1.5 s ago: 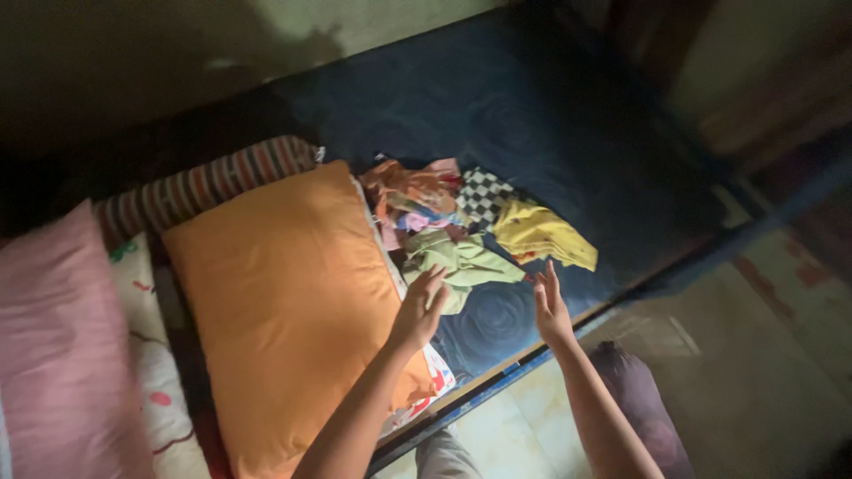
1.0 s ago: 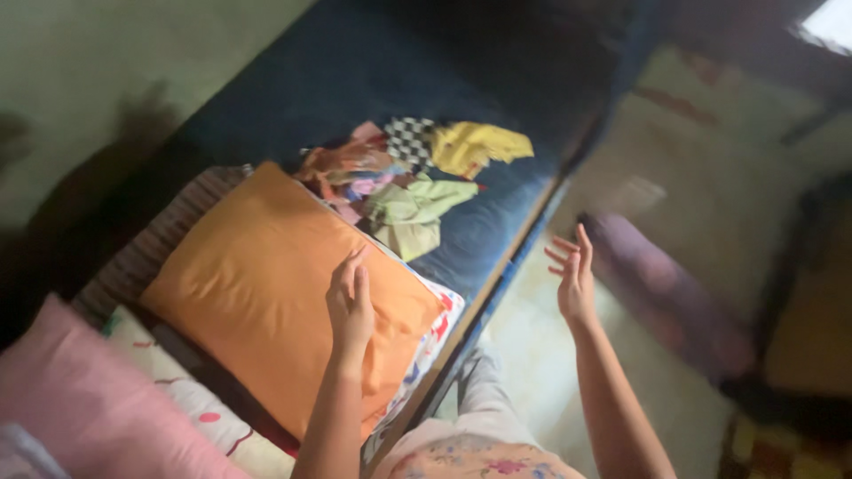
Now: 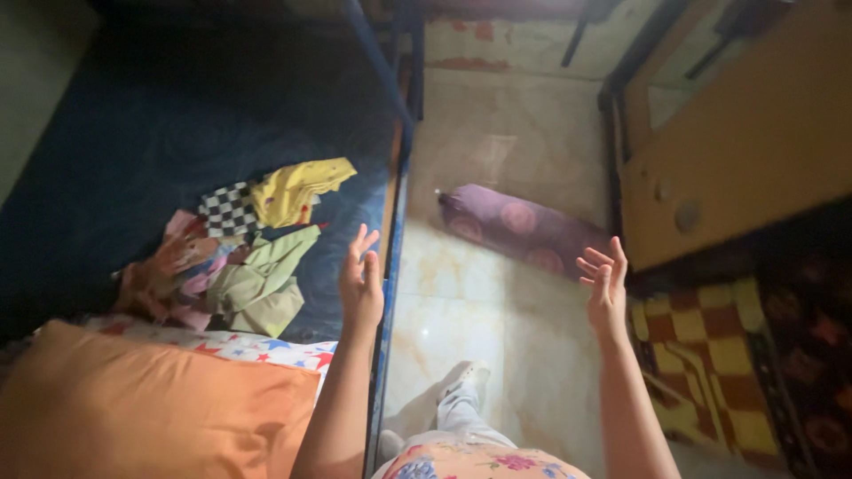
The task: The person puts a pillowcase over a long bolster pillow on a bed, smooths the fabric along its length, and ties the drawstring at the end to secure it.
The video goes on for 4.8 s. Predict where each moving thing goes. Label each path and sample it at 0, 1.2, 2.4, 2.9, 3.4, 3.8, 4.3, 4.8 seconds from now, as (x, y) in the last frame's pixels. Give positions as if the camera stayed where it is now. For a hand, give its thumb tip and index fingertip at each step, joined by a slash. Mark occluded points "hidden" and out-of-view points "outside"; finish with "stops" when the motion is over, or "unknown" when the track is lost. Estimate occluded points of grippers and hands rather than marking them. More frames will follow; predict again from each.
light green pillowcase: (262, 283) (259, 284) (377, 159) (499, 196) (515, 251) (509, 283) (499, 257) (433, 183)
left hand: (371, 253)/(363, 227) (280, 277)/(256, 290) (325, 201)/(316, 188) (470, 189)/(486, 184) (504, 235)/(515, 239) (511, 248)/(513, 260) (444, 217)/(452, 211) (402, 182)/(402, 171)
right hand: (605, 268)/(616, 241) (327, 216)/(324, 198) (390, 168)/(383, 143) (470, 219)/(464, 181) (550, 243)/(567, 199) (541, 262)/(542, 252) (571, 247)/(570, 232) (533, 220)/(533, 211)

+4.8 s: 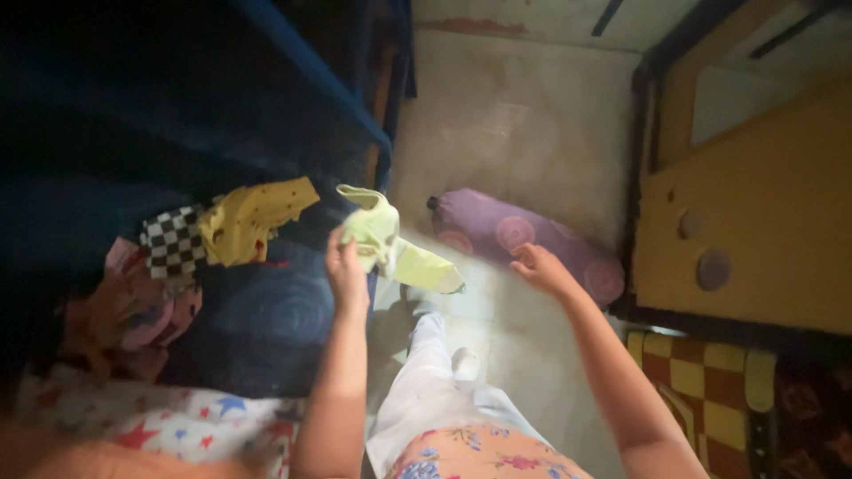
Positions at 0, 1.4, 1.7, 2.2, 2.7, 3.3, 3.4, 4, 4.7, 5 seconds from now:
light green pillowcase: (389, 246) (399, 211) (393, 218) (399, 241) (441, 310) (466, 471) outside (349, 452) (365, 338) (363, 350)
purple bolster pillow: (526, 242) (514, 254) (478, 250) (462, 275) (528, 308) (557, 339) (529, 345) (565, 237) (455, 351) (489, 346)
left hand: (353, 239)/(354, 224) (376, 223)/(375, 223) (397, 233)/(393, 225) (433, 255)/(428, 258) (494, 321)/(484, 332) (485, 406)/(505, 400) (443, 424)/(468, 413) (296, 362)/(293, 360) (376, 303)/(373, 280) (351, 320)/(368, 309)
right hand: (514, 267)/(516, 253) (448, 233)/(450, 235) (486, 243)/(486, 248) (470, 311)/(463, 312) (487, 324)/(457, 320) (495, 344)/(466, 332) (505, 347)/(476, 334) (670, 281)/(648, 272) (512, 369)/(498, 359) (511, 392)/(514, 396)

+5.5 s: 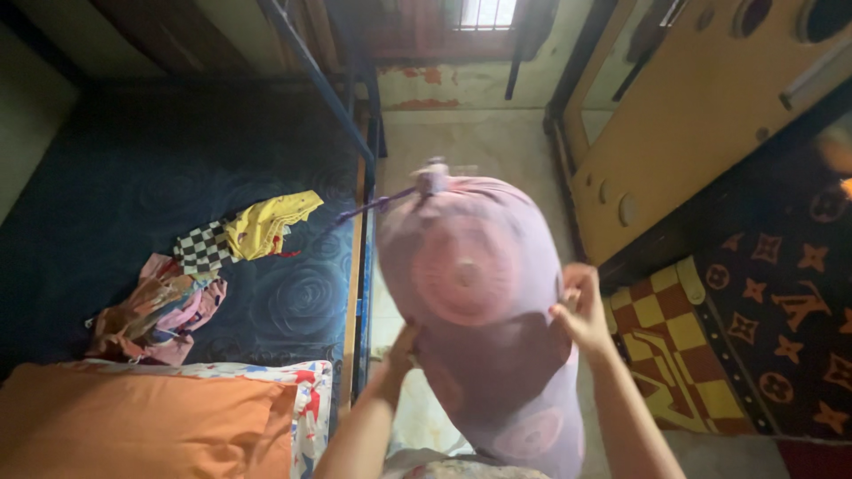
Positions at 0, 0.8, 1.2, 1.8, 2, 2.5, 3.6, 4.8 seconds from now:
light green pillowcase: (386, 357) (404, 318) (424, 317) (443, 322) (439, 317) (443, 312) (208, 253) (243, 205)
purple bolster pillow: (482, 319) (525, 399) (503, 416) (459, 415) (462, 404) (470, 390) (264, 308) (267, 261)
left hand: (416, 316)/(431, 309) (390, 294)/(389, 289) (410, 283)/(420, 282) (429, 319)/(432, 318) (418, 361)/(424, 327) (411, 347)/(414, 329) (144, 321)/(123, 308) (174, 240)/(179, 229)
right hand: (549, 305)/(564, 281) (568, 369)/(539, 333) (546, 388)/(504, 333) (488, 368)/(457, 328) (483, 359)/(461, 324) (477, 337)/(475, 304) (267, 246)/(266, 228) (288, 220)/(286, 198)

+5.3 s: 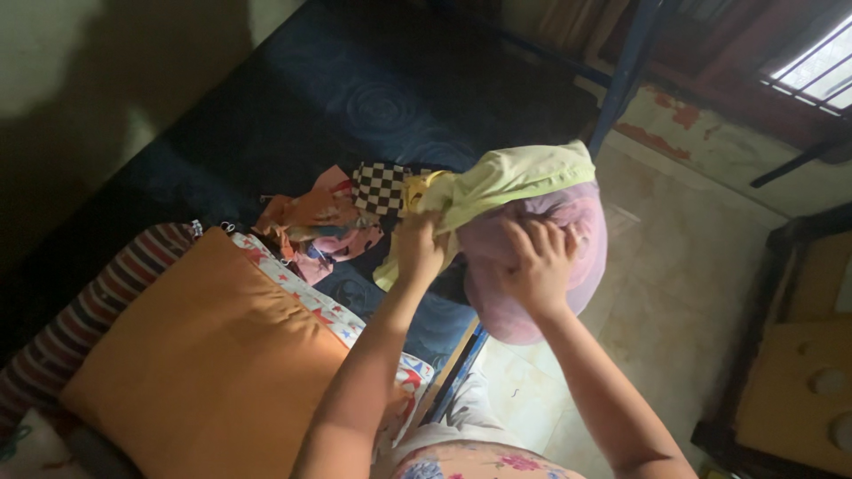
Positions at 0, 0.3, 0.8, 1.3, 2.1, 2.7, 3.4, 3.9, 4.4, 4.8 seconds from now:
light green pillowcase: (493, 184) (466, 207) (438, 208) (393, 246) (395, 240) (340, 250) (320, 254) stops
purple bolster pillow: (532, 263) (532, 253) (515, 259) (492, 288) (479, 302) (489, 270) (452, 275) (465, 277) (483, 285) (474, 291)
left hand: (445, 225)/(441, 211) (471, 273)/(456, 266) (469, 234)/(448, 216) (455, 235)/(453, 232) (397, 288)/(397, 276) (420, 285)/(397, 248) (406, 292)/(408, 265) (385, 255)/(377, 236) (445, 240)/(449, 217) (452, 232)/(435, 199)
right hand: (502, 259)/(507, 220) (502, 266)/(493, 232) (474, 290)/(480, 255) (445, 294)/(452, 243) (444, 273)/(438, 238) (515, 260)/(519, 219) (497, 233)/(488, 202) (517, 257)/(503, 215) (494, 278)/(479, 223) (514, 317)/(475, 272)

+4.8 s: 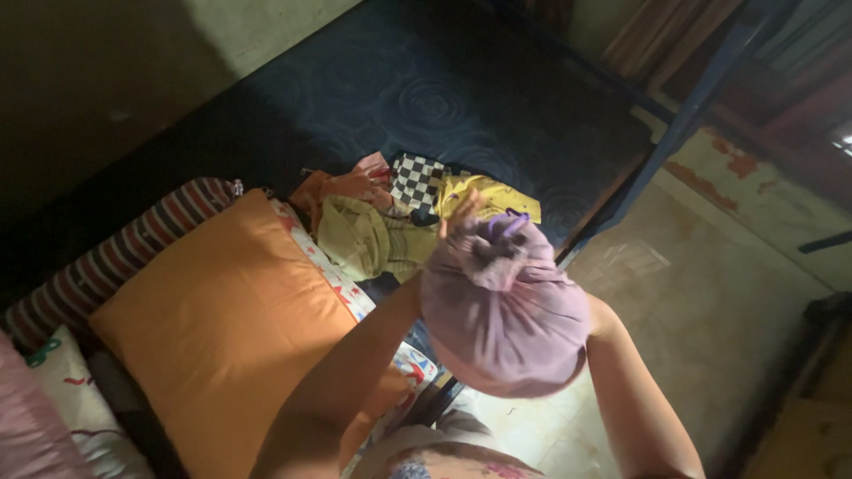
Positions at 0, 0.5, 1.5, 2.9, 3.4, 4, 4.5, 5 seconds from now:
light green pillowcase: (375, 239) (375, 239) (382, 239) (405, 233) (424, 237) (486, 233) (438, 235) (455, 243)
purple bolster pillow: (503, 306) (478, 325) (475, 312) (449, 345) (473, 337) (497, 335) (483, 354) (478, 352)
left hand: (491, 241)/(481, 205) (493, 246)/(475, 216) (362, 240)/(351, 236) (430, 246)/(437, 245) (376, 271)/(371, 264) (456, 323)/(441, 283) (503, 265)/(498, 262) (475, 285)/(469, 280)
right hand: (542, 342)/(510, 287) (511, 351)/(476, 294) (484, 314)/(472, 291) (448, 333)/(432, 286) (463, 299)/(469, 257) (502, 292)/(521, 248) (470, 289)/(486, 256) (462, 274)/(481, 241)

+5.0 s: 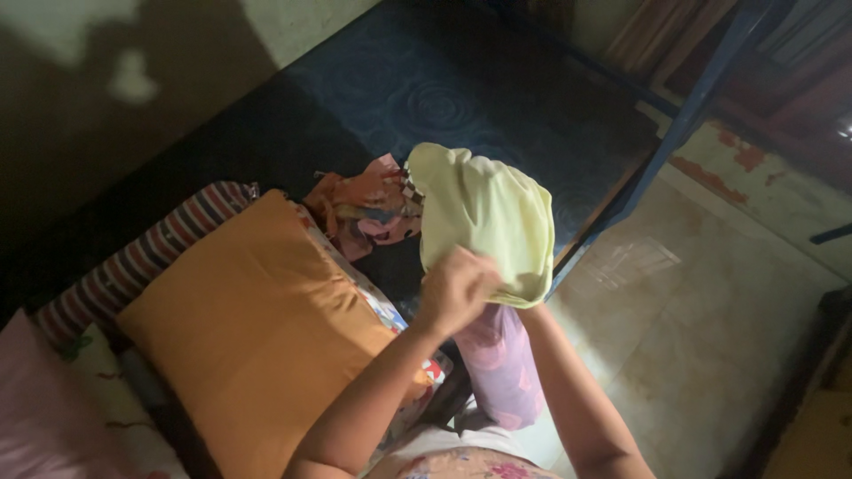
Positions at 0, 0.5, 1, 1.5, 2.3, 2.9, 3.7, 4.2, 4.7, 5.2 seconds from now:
light green pillowcase: (486, 224) (510, 197) (494, 206) (486, 202) (502, 211) (503, 221) (487, 200) (485, 229) (492, 237) (471, 261)
purple bolster pillow: (499, 343) (495, 324) (496, 329) (499, 344) (493, 336) (495, 332) (493, 288) (484, 307) (488, 322) (483, 330)
left hand: (495, 275)/(489, 271) (429, 190)/(438, 190) (413, 243)/(407, 231) (541, 269)/(550, 259) (495, 231)/(493, 213) (493, 255)/(498, 249) (505, 243)/(499, 238) (445, 205)/(435, 198) (445, 230)/(447, 232) (434, 219)/(434, 228)
right hand: (480, 268)/(497, 235) (526, 242)/(548, 209) (516, 260)/(542, 219) (509, 240)/(518, 241) (481, 236)/(491, 222) (492, 276)/(505, 251) (513, 242)/(511, 246) (503, 280)/(500, 284) (528, 220)/(523, 219) (497, 273)/(494, 260)

